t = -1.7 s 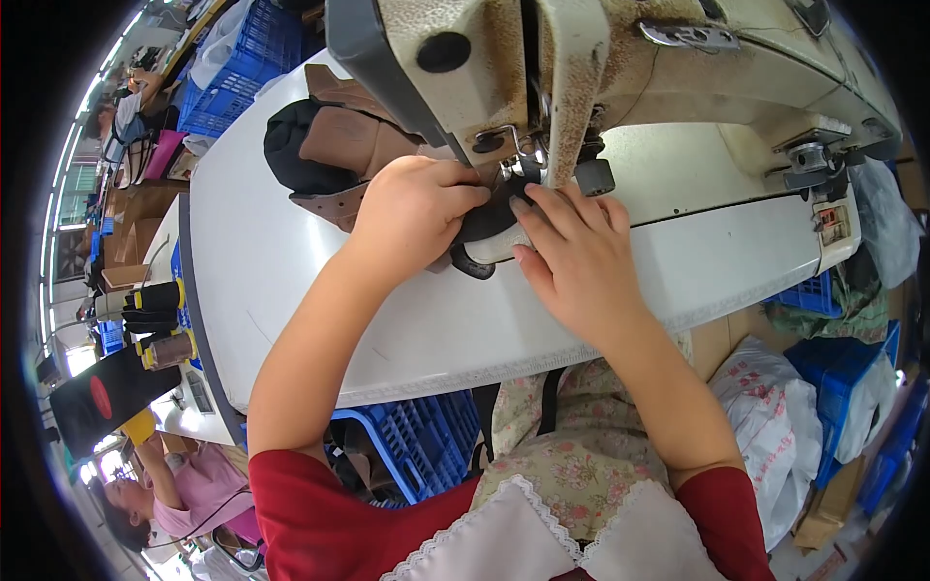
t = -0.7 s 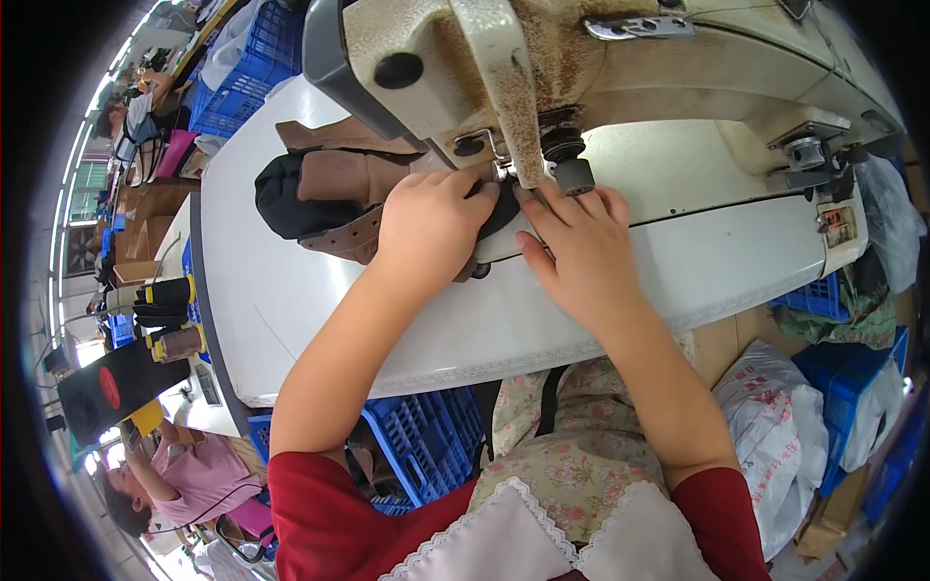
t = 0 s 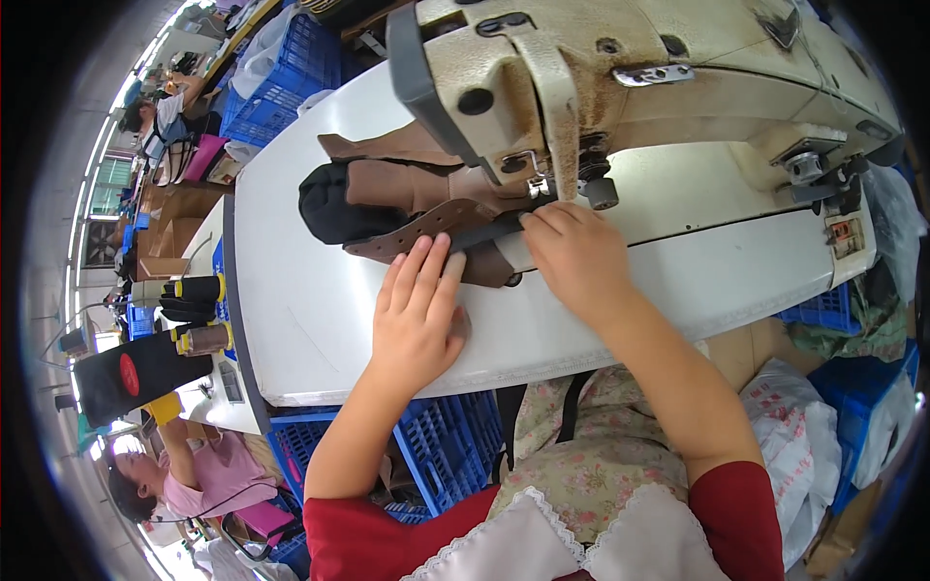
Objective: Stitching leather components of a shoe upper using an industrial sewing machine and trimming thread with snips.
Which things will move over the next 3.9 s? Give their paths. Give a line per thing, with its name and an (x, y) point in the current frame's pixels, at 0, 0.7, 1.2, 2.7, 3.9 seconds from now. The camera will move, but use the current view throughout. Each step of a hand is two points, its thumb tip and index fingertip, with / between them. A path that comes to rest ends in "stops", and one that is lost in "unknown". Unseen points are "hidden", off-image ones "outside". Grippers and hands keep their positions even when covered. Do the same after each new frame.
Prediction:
brown leather shoe upper with black lining: (410, 206) (407, 193) (412, 210) (422, 244) (423, 249)
left hand: (452, 310)/(458, 262) (450, 272)/(462, 256) (465, 286)/(472, 263) (513, 309)/(518, 279) (465, 316)/(477, 274)
right hand: (535, 241)/(536, 228) (539, 250)/(540, 227) (543, 251)/(540, 225) (555, 251)/(543, 224) (546, 253)/(544, 223)

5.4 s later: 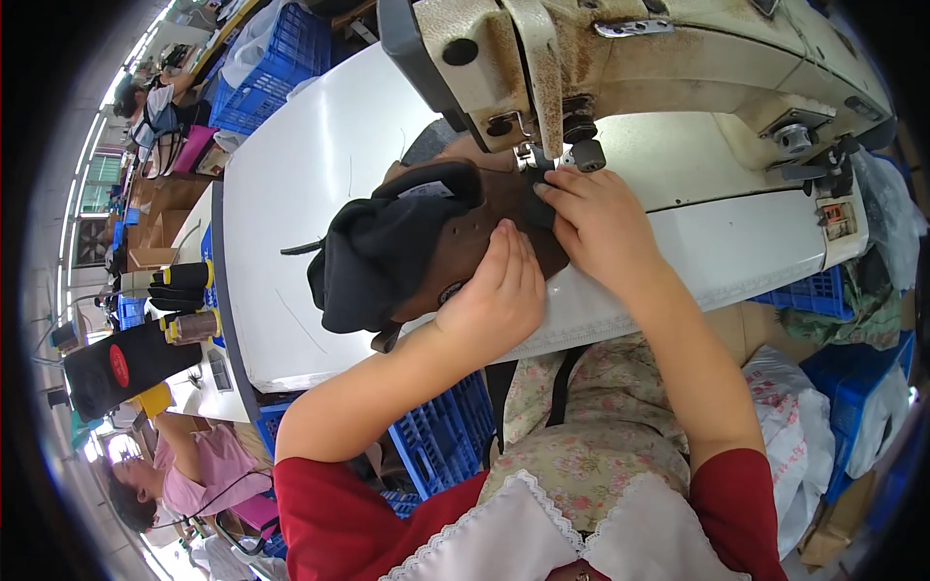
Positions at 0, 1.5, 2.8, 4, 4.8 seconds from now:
brown leather shoe upper with black lining: (439, 237) (446, 236) (418, 216) (417, 233) (438, 233)
left hand: (515, 284)/(516, 240) (506, 281)/(517, 245) (470, 256)/(501, 211) (505, 261)/(506, 226) (511, 281)/(519, 240)
right hand: (561, 215)/(547, 190) (563, 217)/(541, 203) (541, 273)/(533, 215) (535, 260)/(531, 205) (548, 259)/(546, 198)

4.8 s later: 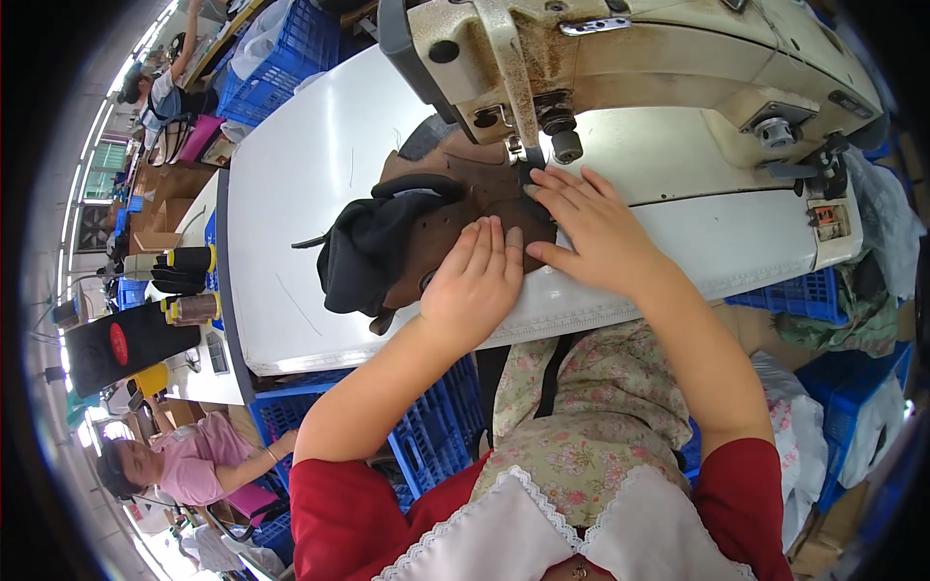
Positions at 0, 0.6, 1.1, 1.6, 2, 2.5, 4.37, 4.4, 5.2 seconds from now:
brown leather shoe upper with black lining: (433, 221) (434, 217) (437, 214) (441, 209) (440, 200) (437, 192) stops
left hand: (501, 269)/(510, 230) (512, 262)/(518, 225) (516, 255)/(521, 220) (521, 253)/(523, 215) (524, 242)/(527, 204) (521, 234)/(524, 197) (510, 229)/(526, 198) stops
right hand: (537, 249)/(538, 191) (544, 235)/(543, 181) (559, 194)/(545, 172) (562, 185)/(548, 167) (559, 175)/(548, 154) (556, 173)/(549, 150) (559, 168)/(567, 164) (563, 168)/(567, 165) (557, 171)/(556, 161)

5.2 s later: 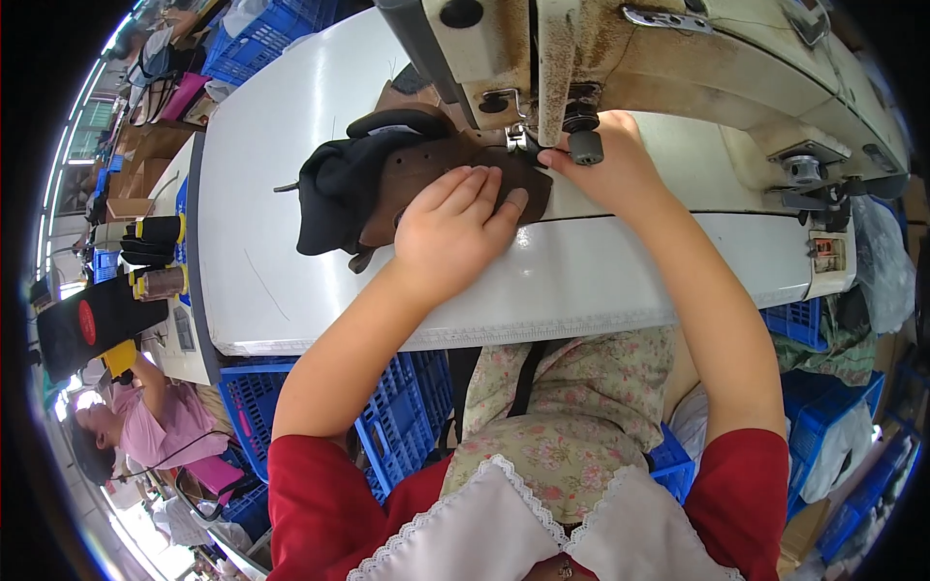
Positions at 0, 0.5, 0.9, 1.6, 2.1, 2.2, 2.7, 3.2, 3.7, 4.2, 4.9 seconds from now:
right hand: (556, 163)/(556, 151) (549, 163)/(551, 150) (544, 157)/(563, 153) (554, 165)/(553, 152) (548, 156)/(553, 136) (545, 152)/(549, 133) (583, 147)/(538, 140) (577, 163)/(540, 140) (570, 164)/(542, 146) (579, 160)/(559, 156) (579, 154)/(539, 156)

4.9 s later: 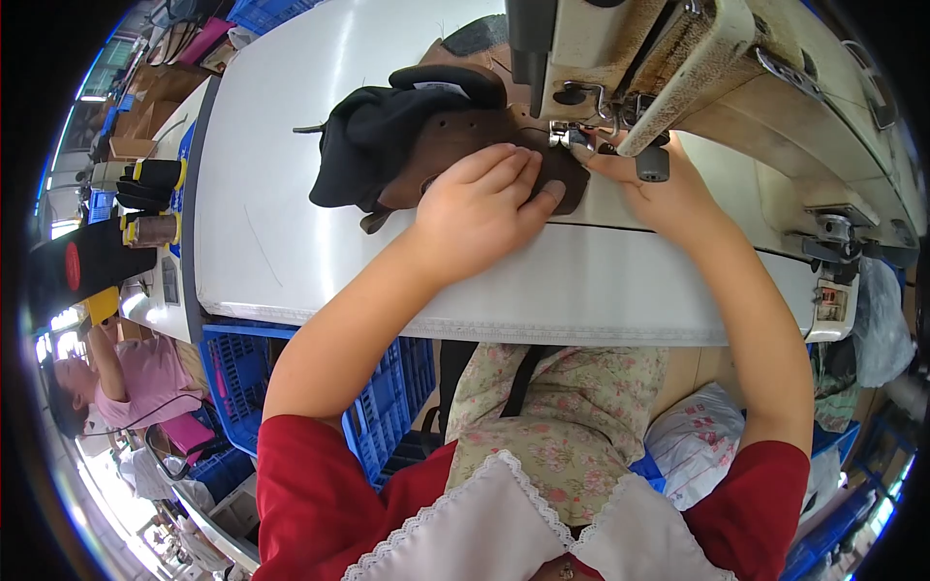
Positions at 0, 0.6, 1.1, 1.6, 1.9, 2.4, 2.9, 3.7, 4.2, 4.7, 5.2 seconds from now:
brown leather shoe upper with black lining: (448, 131) (453, 122) (450, 112) (446, 94) (447, 93) stops
left hand: (521, 211)/(554, 186) (525, 201)/(555, 178) (519, 191)/(549, 170) (511, 178)/(540, 161) (516, 181)/(544, 160) (532, 190)/(550, 164) (516, 184)/(547, 158) (515, 194)/(543, 163) (519, 192)/(546, 166) (522, 188)/(542, 165) (518, 199)/(549, 170)
right hand: (620, 163)/(580, 156) (629, 166)/(583, 150) (618, 161)/(582, 149) (619, 169)/(581, 145) (622, 171)/(580, 145) (609, 155)/(600, 147) (609, 167)/(581, 148) (604, 166)/(582, 148) (602, 167)/(588, 147) (617, 171)/(582, 147) (608, 173)/(589, 153)

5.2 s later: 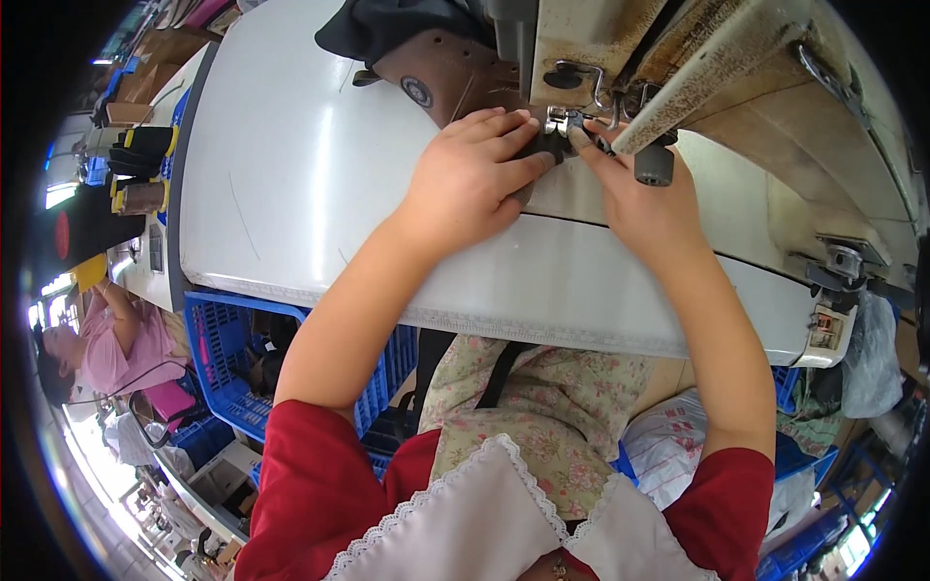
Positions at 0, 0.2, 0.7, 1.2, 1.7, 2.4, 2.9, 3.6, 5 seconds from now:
brown leather shoe upper with black lining: (448, 64) (446, 63) (453, 54) (459, 39) (457, 36) (457, 37) (457, 36) (451, 30) (427, 13)
left hand: (509, 186)/(546, 158) (506, 182)/(544, 154) (511, 172)/(540, 149) (508, 167)/(540, 137) (503, 164)/(537, 134) (510, 166)/(540, 137) (510, 166)/(542, 137) (514, 154)/(541, 131) (489, 119)/(521, 101)
right hand: (609, 168)/(590, 145) (614, 167)/(582, 137) (599, 156)/(578, 133) (617, 160)/(585, 123) (612, 163)/(575, 123) (613, 168)/(579, 129) (610, 167)/(578, 128) (599, 163)/(598, 154) unknown

